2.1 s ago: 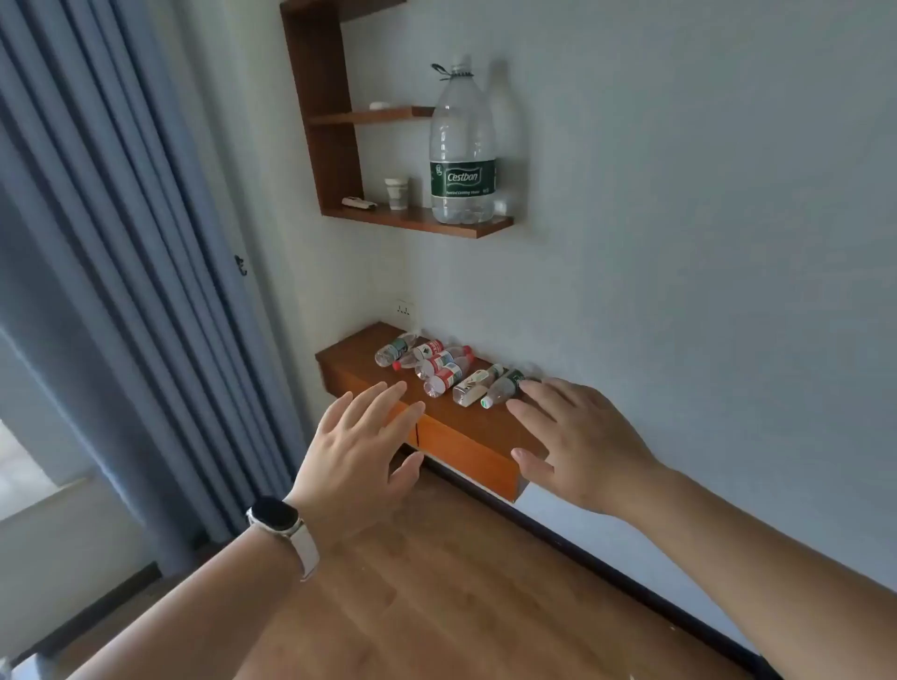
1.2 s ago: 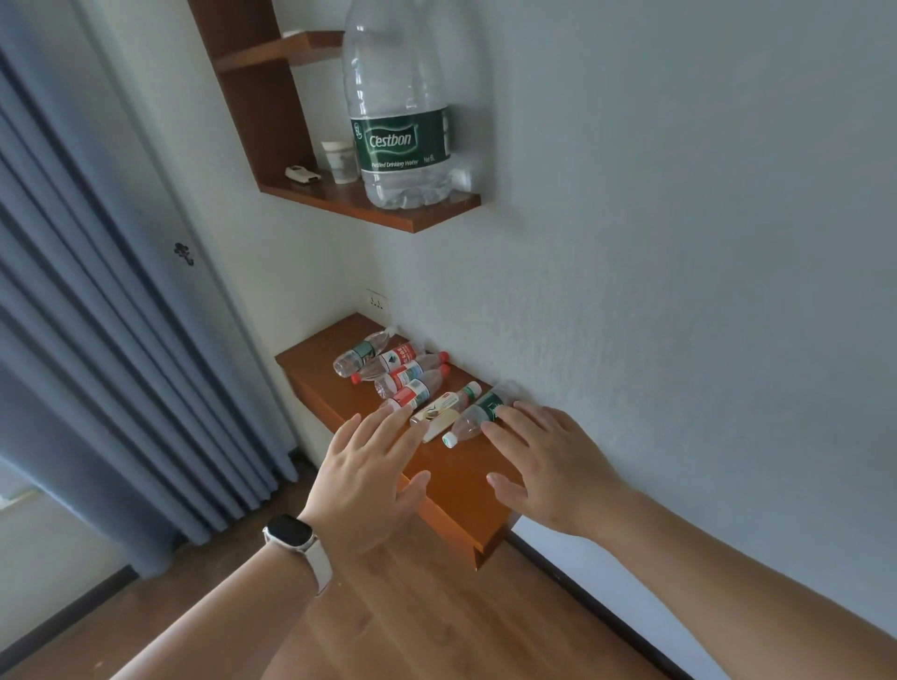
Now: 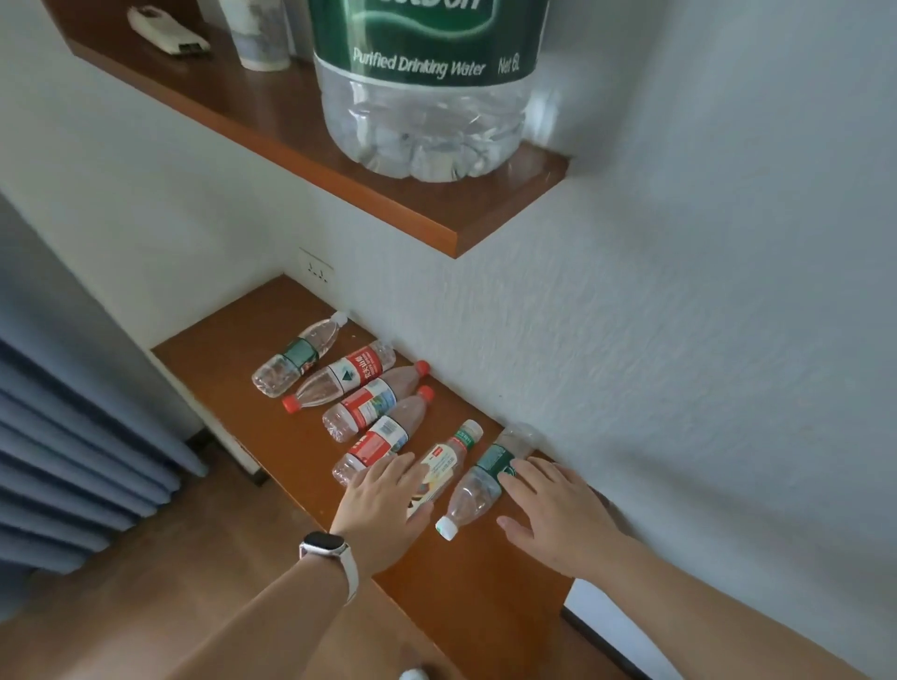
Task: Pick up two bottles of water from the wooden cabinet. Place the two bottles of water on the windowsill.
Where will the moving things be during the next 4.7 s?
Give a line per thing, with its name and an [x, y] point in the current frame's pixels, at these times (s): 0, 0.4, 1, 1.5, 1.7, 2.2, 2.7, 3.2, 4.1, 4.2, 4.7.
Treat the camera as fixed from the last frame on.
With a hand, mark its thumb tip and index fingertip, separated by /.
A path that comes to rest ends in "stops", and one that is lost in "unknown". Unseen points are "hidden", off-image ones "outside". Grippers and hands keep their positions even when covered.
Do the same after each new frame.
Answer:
square clear bottle with cream label and green neck band: [439, 467] [439, 467] [443, 465] [388, 442] [341, 467] [183, 604] outside outside outside outside outside
clear water bottle with green label and white cap: [486, 478] [486, 478] [486, 491] [482, 467] [456, 462] [319, 533] outside outside outside outside outside
left hand: [434, 495]/[427, 455] [440, 483]/[427, 454] [457, 485]/[427, 462] [412, 466]/[378, 450] [370, 493]/[326, 475] [208, 643]/[164, 640] outside outside outside outside outside
right hand: [496, 515]/[500, 477] [497, 485]/[491, 451] [512, 491]/[487, 459] [501, 476]/[487, 440] [474, 478]/[465, 438] [328, 571]/[326, 513] outside outside outside outside outside

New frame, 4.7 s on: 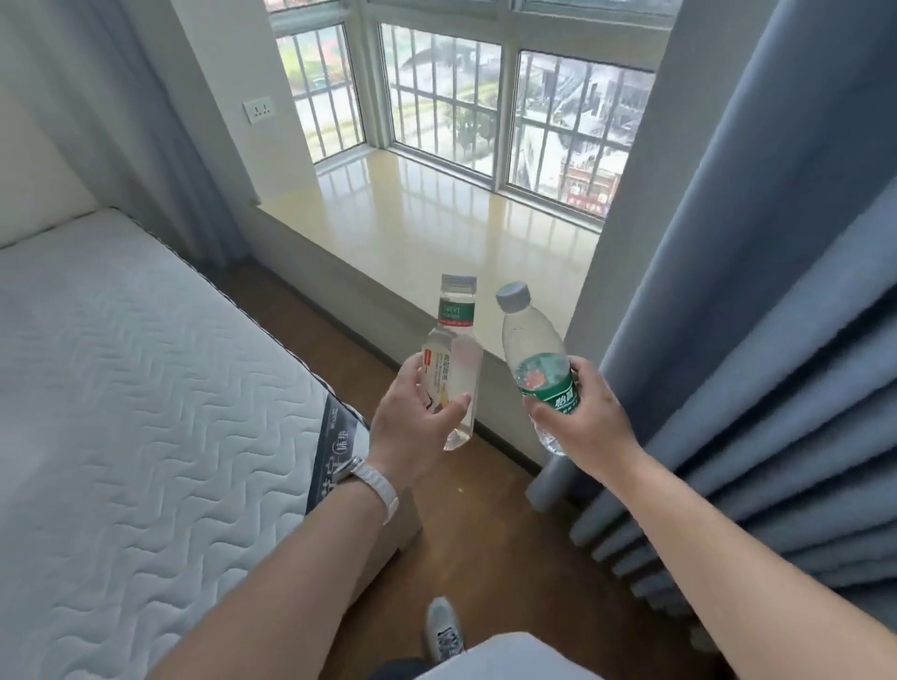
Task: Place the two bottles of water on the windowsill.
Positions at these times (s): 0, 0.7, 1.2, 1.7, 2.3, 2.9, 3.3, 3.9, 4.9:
square clear bottle with cream label and green neck band: [451, 365] [387, 288] [408, 204] [384, 174] [287, 150] [206, 146] [193, 124] [237, 88] [275, 90]
clear water bottle with green label and white cap: [540, 369] [453, 267] [470, 185] [441, 163] [343, 130] [265, 131] [240, 109] [276, 83] [297, 85]
left hand: [468, 396]/[438, 360] [401, 306]/[378, 291] [420, 219]/[393, 206] [395, 192]/[375, 177] [300, 164]/[284, 153] [222, 157]/[206, 151] [206, 133]/[187, 130] [248, 101]/[234, 90] [280, 103]/[272, 96]
right hand: [526, 399]/[550, 368] [448, 294]/[463, 269] [465, 211]/[475, 192] [437, 186]/[446, 172] [345, 149]/[352, 137] [269, 147]/[274, 138] [242, 124]/[248, 119] [274, 97]/[280, 93] [293, 98]/[301, 93]

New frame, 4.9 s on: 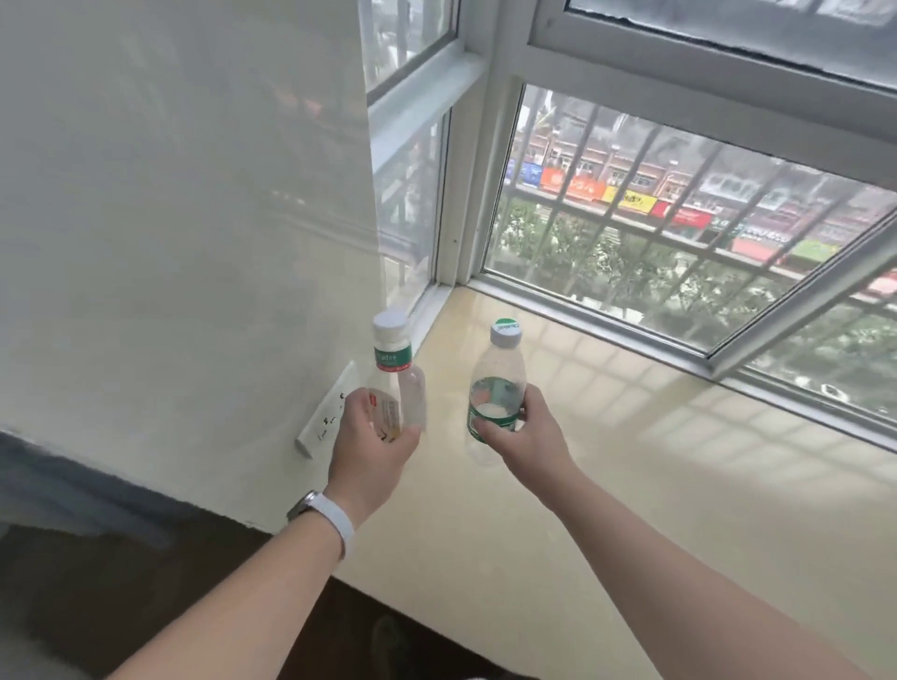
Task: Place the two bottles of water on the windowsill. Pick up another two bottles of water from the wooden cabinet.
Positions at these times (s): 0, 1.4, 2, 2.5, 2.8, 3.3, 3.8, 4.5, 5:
square clear bottle with cream label and green neck band: [397, 388] [417, 429] [417, 421] [417, 421] [417, 421] [417, 421] hidden hidden hidden
clear water bottle with green label and white cap: [496, 393] [465, 431] [468, 431] [468, 431] [468, 431] [468, 431] hidden hidden hidden
left hand: [419, 427]/[391, 407] [430, 442]/[403, 429] [419, 464]/[392, 431] [445, 488]/[442, 449] [504, 514]/[500, 469] [864, 647]/[817, 553] outside outside unknown
right hand: [478, 422]/[497, 398] [443, 443]/[474, 433] [451, 466]/[486, 445] [501, 490]/[519, 456] [576, 507]/[592, 465] outside outside unknown

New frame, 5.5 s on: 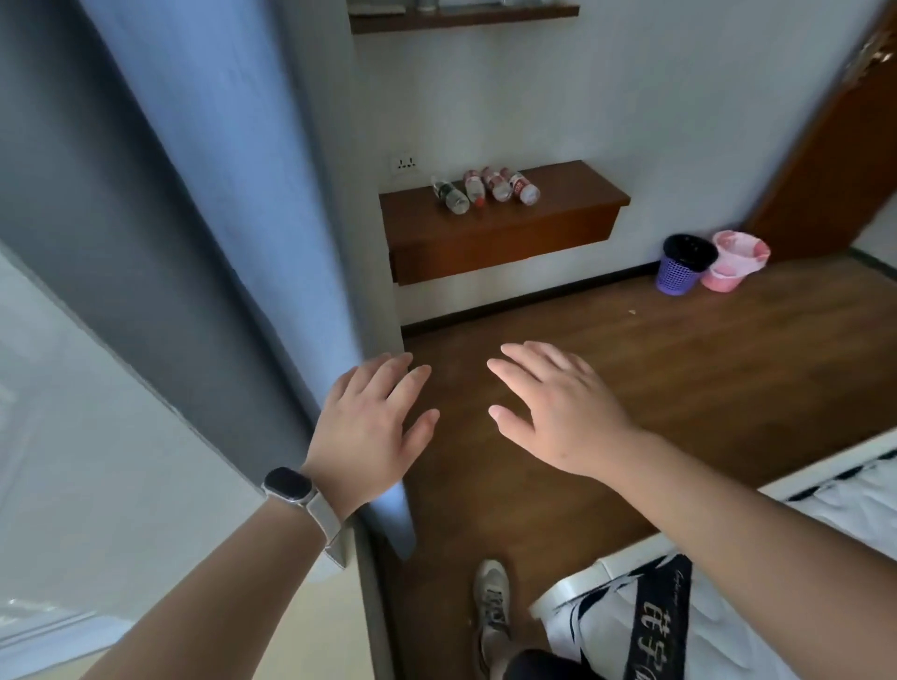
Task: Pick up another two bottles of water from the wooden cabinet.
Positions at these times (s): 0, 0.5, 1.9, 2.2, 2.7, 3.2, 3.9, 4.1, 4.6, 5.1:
left hand: [427, 412]/[417, 375] [512, 259]/[499, 247] [546, 156]/[542, 156] [551, 157]/[546, 150] [572, 140]/[562, 133] [541, 147]/[531, 143] [510, 163]/[500, 165] [509, 167]/[497, 161] [513, 178]/[494, 179] [514, 164]/[501, 165]
right hand: [498, 409]/[499, 369] [552, 270]/[549, 256] [570, 148]/[574, 144] [574, 144]/[574, 139] [593, 128]/[586, 123] [564, 136]/[558, 133] [528, 157]/[529, 160] [524, 165]/[528, 170] [516, 176]/[524, 182] [524, 169]/[529, 174]

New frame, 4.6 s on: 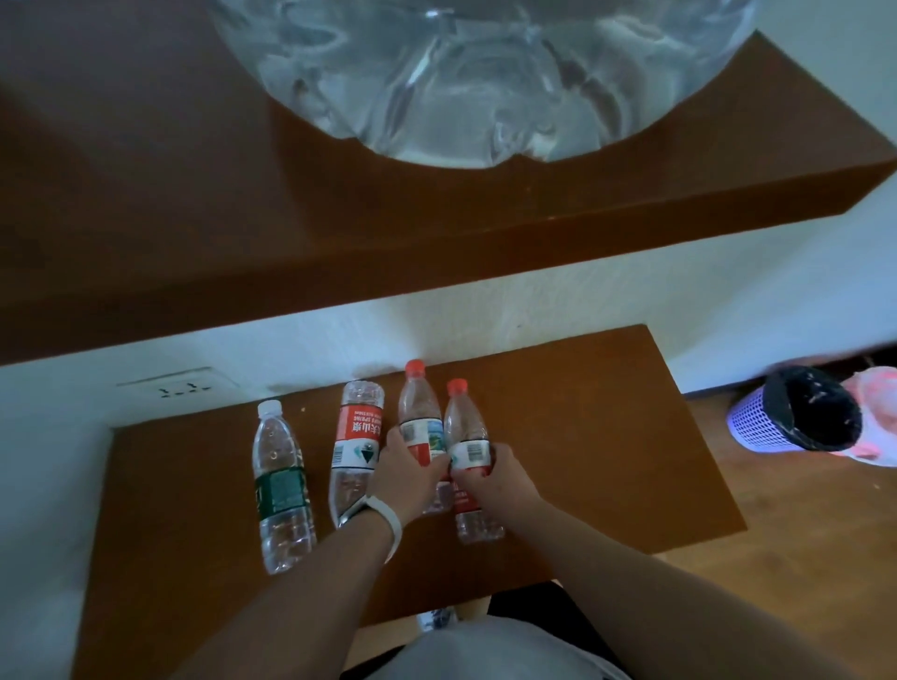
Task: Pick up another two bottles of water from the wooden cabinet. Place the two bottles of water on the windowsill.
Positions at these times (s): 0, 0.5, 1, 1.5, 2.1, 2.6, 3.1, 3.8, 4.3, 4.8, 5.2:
red-capped water bottle with red landscape label: [423, 436] [427, 434] [379, 435] [231, 551] outside hidden hidden hidden hidden hidden hidden
red-capped water bottle with red and white label: [471, 461] [485, 465] [469, 446] [374, 502] outside hidden hidden hidden hidden hidden hidden
left hand: [449, 455]/[411, 429] [446, 458]/[419, 428] [402, 476]/[364, 437] [289, 594]/[192, 590] outside unknown
right hand: [453, 471]/[481, 452] [471, 475]/[492, 455] [460, 465]/[470, 434] [374, 549]/[361, 489] outside unknown

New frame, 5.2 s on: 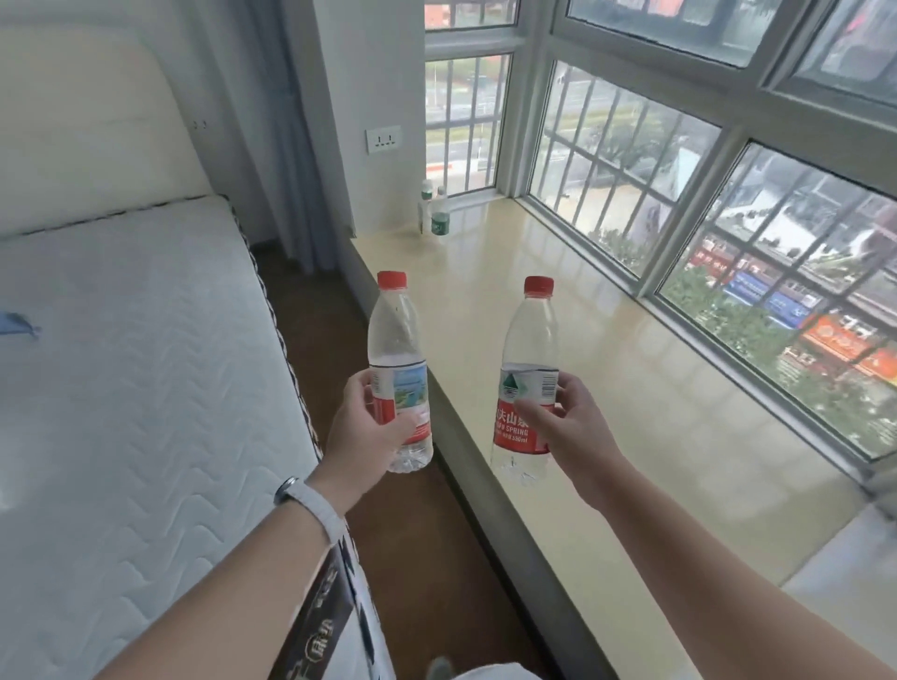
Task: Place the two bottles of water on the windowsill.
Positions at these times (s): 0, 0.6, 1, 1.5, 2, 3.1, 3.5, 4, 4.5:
red-capped water bottle with red landscape label: [399, 374] [373, 300] [378, 223] [342, 206] [311, 173] [378, 174] [378, 200] [379, 213] [381, 230]
red-capped water bottle with red and white label: [527, 381] [464, 289] [448, 217] [406, 205] [368, 181] [406, 174] [405, 185] [404, 202] [404, 215]
left hand: [418, 413]/[391, 375] [390, 328]/[368, 301] [393, 248]/[373, 224] [355, 225]/[337, 208] [319, 188]/[307, 176] [382, 185]/[373, 176] [383, 210]/[376, 202] [388, 224]/[378, 210] [387, 236]/[378, 227]
right hand: [515, 402]/[533, 377] [456, 299]/[465, 286] [444, 224]/[449, 214] [403, 211]/[407, 205] [361, 185]/[372, 183] [398, 181]/[407, 175] [396, 195]/[407, 187] [395, 210]/[405, 201] [396, 224]/[405, 212]

